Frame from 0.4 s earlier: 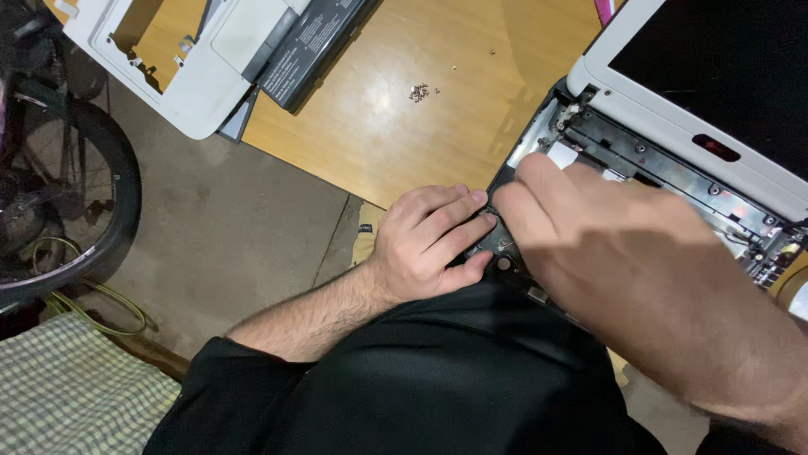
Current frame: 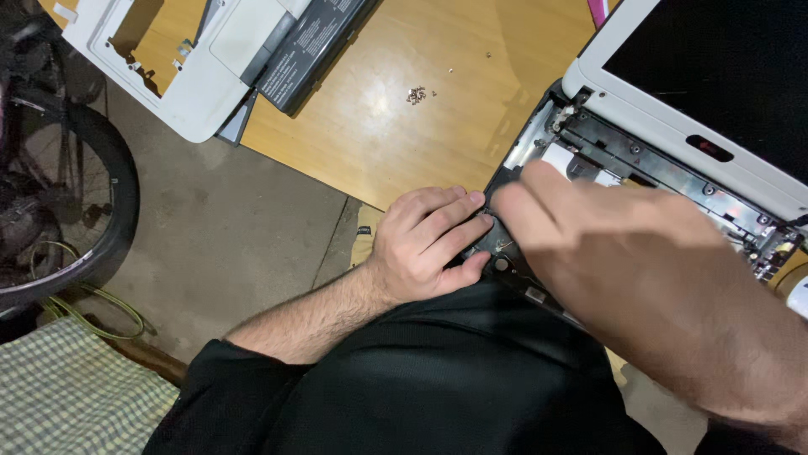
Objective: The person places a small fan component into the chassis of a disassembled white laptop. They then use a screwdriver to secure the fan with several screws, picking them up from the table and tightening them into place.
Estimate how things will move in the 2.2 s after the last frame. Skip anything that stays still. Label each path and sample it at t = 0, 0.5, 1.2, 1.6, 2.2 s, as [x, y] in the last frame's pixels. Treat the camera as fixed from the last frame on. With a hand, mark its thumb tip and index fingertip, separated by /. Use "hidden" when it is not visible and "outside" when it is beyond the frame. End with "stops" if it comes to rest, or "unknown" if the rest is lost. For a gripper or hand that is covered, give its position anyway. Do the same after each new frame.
right hand: [569, 203]/[559, 231] [588, 207]/[568, 257] [554, 201]/[548, 224] [558, 201]/[557, 238] [564, 209]/[550, 244]

